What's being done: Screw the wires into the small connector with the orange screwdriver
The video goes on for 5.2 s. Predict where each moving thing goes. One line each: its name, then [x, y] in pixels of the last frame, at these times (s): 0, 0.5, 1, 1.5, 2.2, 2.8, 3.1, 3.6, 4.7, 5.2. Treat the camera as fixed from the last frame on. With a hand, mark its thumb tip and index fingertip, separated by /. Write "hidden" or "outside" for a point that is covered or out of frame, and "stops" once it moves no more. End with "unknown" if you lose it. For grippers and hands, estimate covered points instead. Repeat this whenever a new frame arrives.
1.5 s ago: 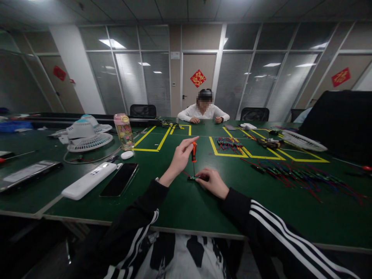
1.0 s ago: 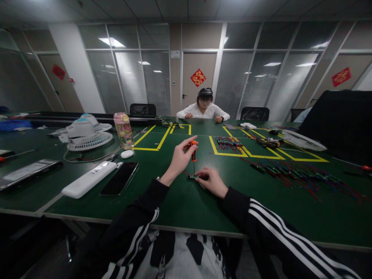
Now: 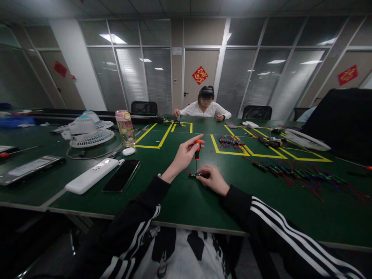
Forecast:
left hand: [200, 145]/[204, 136] [200, 145]/[202, 137] [199, 143]/[203, 137] [201, 145]/[203, 138] [197, 142]/[202, 135] [197, 142]/[198, 137] [197, 143]/[199, 136] [196, 142]/[196, 136] [200, 146]/[202, 138] [200, 147]/[204, 138]

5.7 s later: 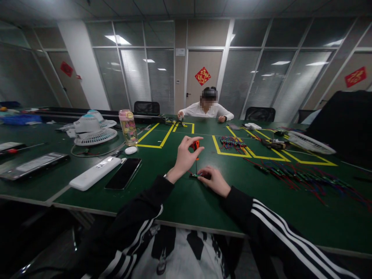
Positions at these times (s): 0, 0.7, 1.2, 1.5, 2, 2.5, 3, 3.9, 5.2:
left hand: [203, 148]/[203, 138] [201, 143]/[204, 135] [201, 144]/[203, 138] [200, 144]/[205, 138] [201, 145]/[203, 138] [200, 143]/[203, 137] [200, 144]/[203, 137] [198, 143]/[203, 136] [198, 142]/[201, 137]

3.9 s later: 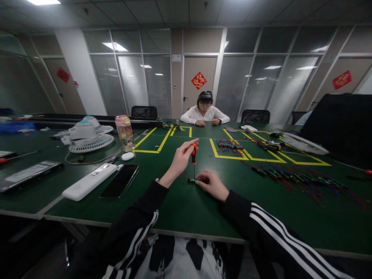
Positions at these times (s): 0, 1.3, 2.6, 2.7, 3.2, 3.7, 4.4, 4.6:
right hand: [197, 182]/[195, 181] [197, 182]/[195, 180] [197, 182]/[195, 181] [197, 182]/[195, 181] [197, 182]/[195, 179] [237, 190]/[218, 183] [197, 183]/[195, 179] [197, 183]/[195, 179]

